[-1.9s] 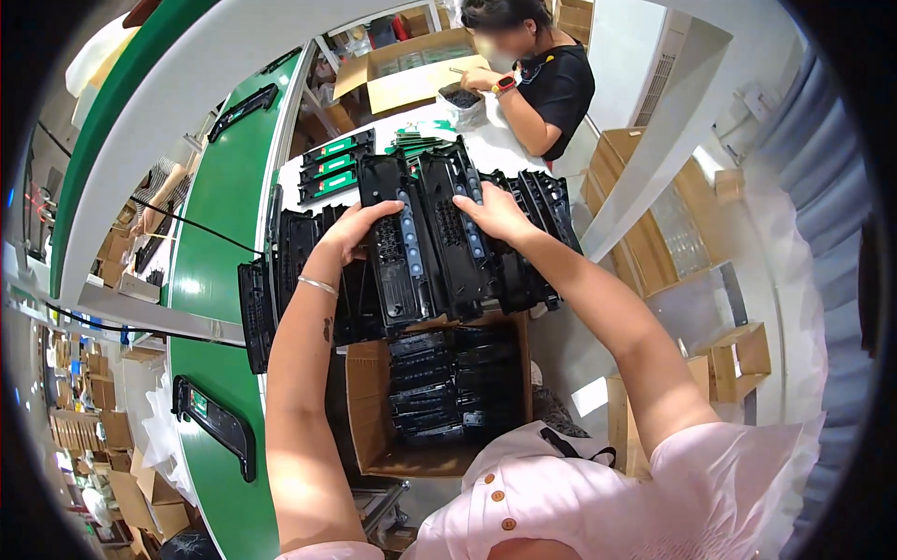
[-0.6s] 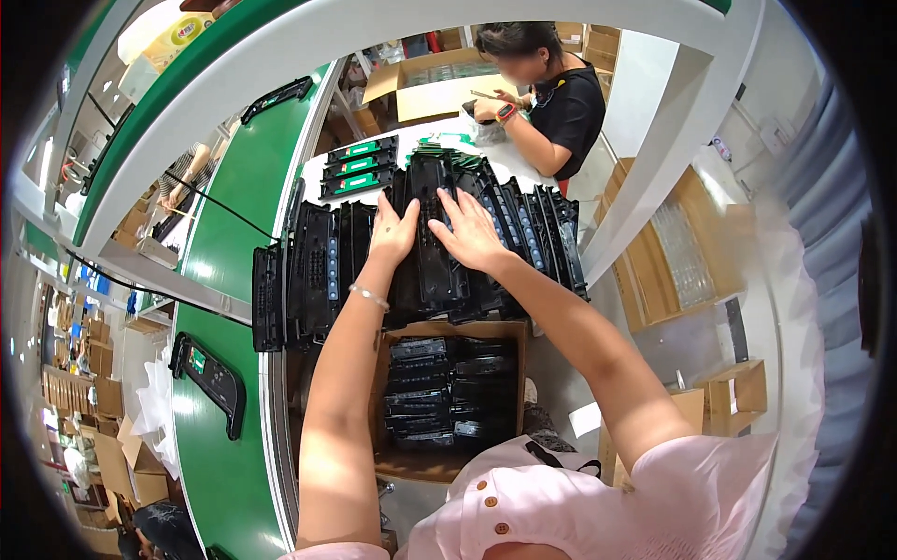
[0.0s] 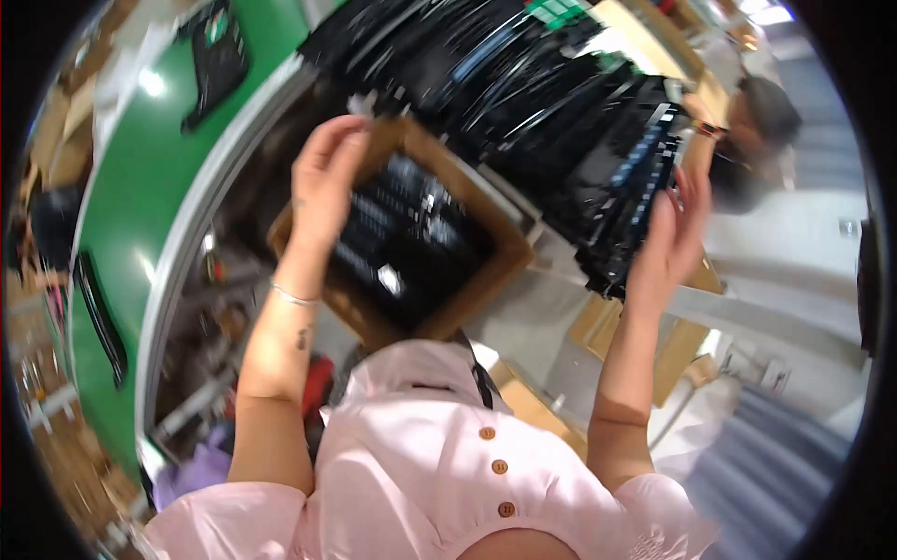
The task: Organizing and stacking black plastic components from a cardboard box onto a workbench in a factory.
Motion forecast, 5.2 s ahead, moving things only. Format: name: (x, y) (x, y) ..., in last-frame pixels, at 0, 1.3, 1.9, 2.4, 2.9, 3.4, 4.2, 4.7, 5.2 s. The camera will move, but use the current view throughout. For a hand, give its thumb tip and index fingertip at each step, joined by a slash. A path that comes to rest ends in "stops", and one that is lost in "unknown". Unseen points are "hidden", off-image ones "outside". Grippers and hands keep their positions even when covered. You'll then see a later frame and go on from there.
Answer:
left hand: (359, 144)/(364, 130) (366, 246)/(347, 250) (357, 272)/(352, 273) (375, 250)/(363, 259) (373, 251)/(367, 254) (365, 263)/(363, 266) (364, 265)/(349, 266) (364, 261)/(356, 256) (362, 245)/(353, 245)
right hand: (641, 196)/(673, 167) (397, 210)/(409, 194) (401, 212)/(406, 198) (399, 211)/(404, 195) (399, 213)/(409, 190) (402, 206)/(410, 192) (398, 205)/(408, 196) (372, 240)/(375, 215) (374, 226)/(381, 197)

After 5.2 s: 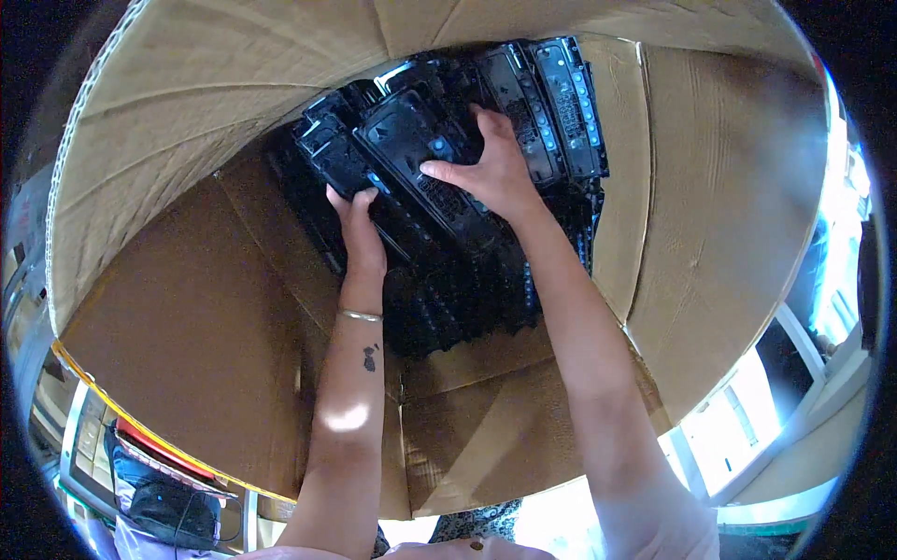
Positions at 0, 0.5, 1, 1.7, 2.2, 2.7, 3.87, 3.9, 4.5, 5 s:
left hand: (369, 192)/(345, 169) (369, 183)/(352, 160) (372, 181)/(355, 161) (368, 189)/(343, 176) (368, 199)/(353, 179) (360, 199)/(365, 181) unknown
right hand: (427, 170)/(475, 99) (416, 181)/(481, 112) (426, 170)/(492, 109) (439, 181)/(469, 111) (444, 188)/(459, 118) (450, 187)/(453, 125) unknown

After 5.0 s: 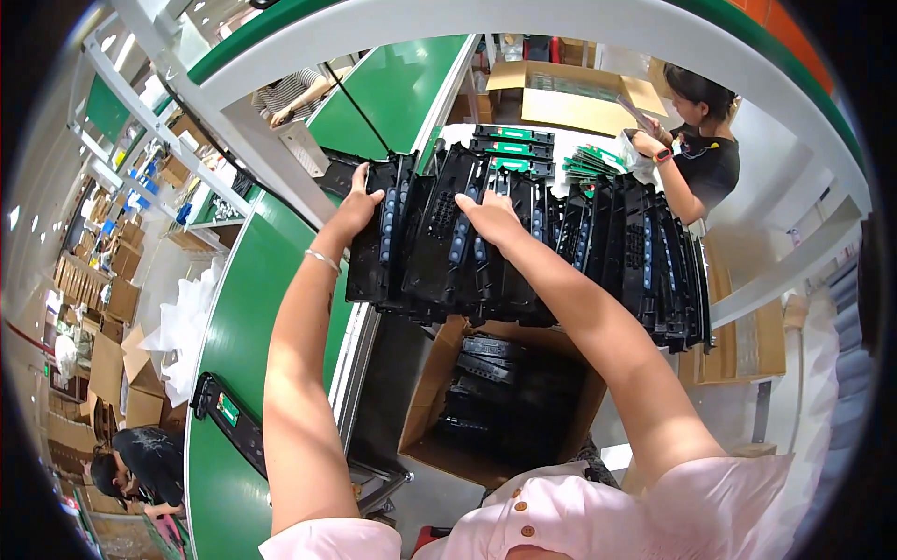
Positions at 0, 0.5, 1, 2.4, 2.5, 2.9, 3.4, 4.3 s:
stack of black plastic panels: (421, 235) (445, 229) (444, 236) (405, 227) (405, 226) (409, 229) hidden hidden
left hand: (385, 191)/(364, 167) (417, 215)/(376, 168) (435, 226)/(419, 193) (356, 259)/(332, 264) (359, 253)/(337, 258) (361, 274)/(334, 274) (448, 424)/(446, 424) (545, 408)/(527, 434)
right hand: (459, 198)/(483, 203) (498, 188)/(502, 191) (510, 206)/(527, 175) (380, 192)/(382, 165) (381, 188)/(382, 162) (380, 192)/(381, 160) (527, 409)/(519, 396) (555, 382)/(551, 359)

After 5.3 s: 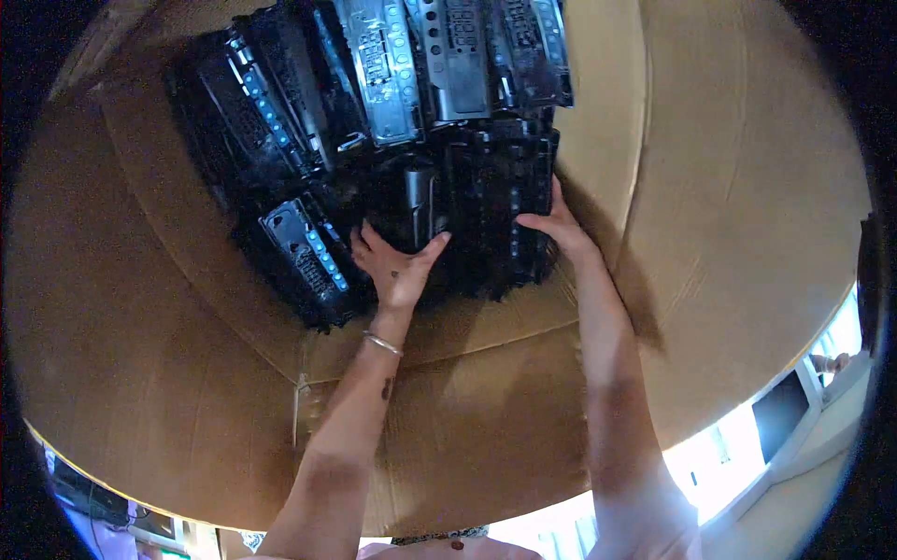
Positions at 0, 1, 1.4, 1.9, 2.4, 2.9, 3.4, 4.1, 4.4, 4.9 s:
stack of black plastic panels: (462, 217) (460, 226) (469, 241) (487, 250) (487, 303) hidden hidden hidden hidden hidden
left hand: (450, 239)/(363, 221) (434, 251)/(372, 213) (436, 277)/(387, 202) (432, 282)/(402, 217) (399, 346)/(407, 275) unknown
right hand: (521, 218)/(543, 166) (521, 234)/(546, 181) (521, 244)/(533, 188) (521, 241)/(517, 221) (520, 307)/(510, 280) unknown

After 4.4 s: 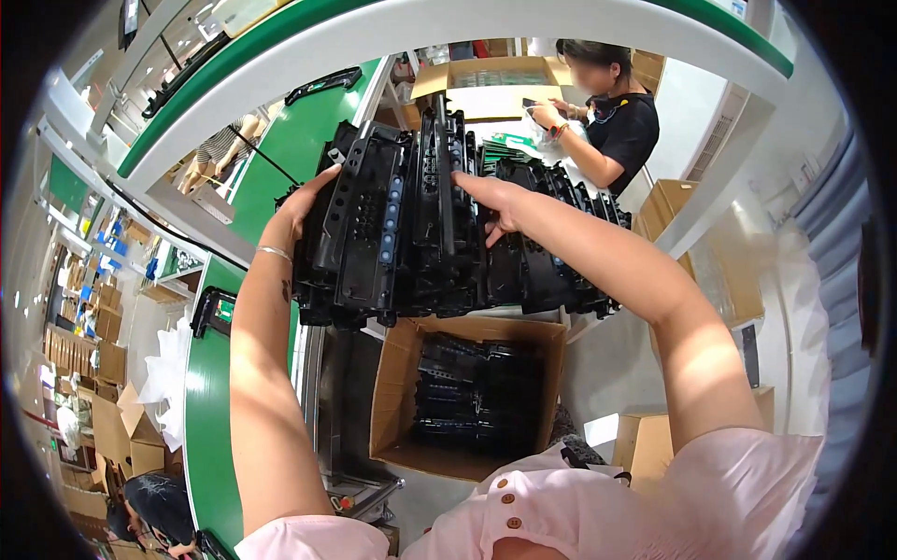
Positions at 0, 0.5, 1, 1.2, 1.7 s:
stack of black plastic panels: (395, 217) (386, 224) (418, 222) (458, 211) (458, 211)
black plastic panel with blue buttons: hidden (598, 313) (583, 296) (571, 287) (573, 225)
left hand: (338, 166)/(350, 186) (305, 193)/(297, 187) (443, 273)/(468, 203) (450, 290)/(490, 213) (515, 325)/(548, 281)
right hand: (443, 178)/(447, 197) (440, 176)/(454, 136) (595, 308)/(626, 293) (549, 297)/(587, 282) (559, 232)/(590, 213)

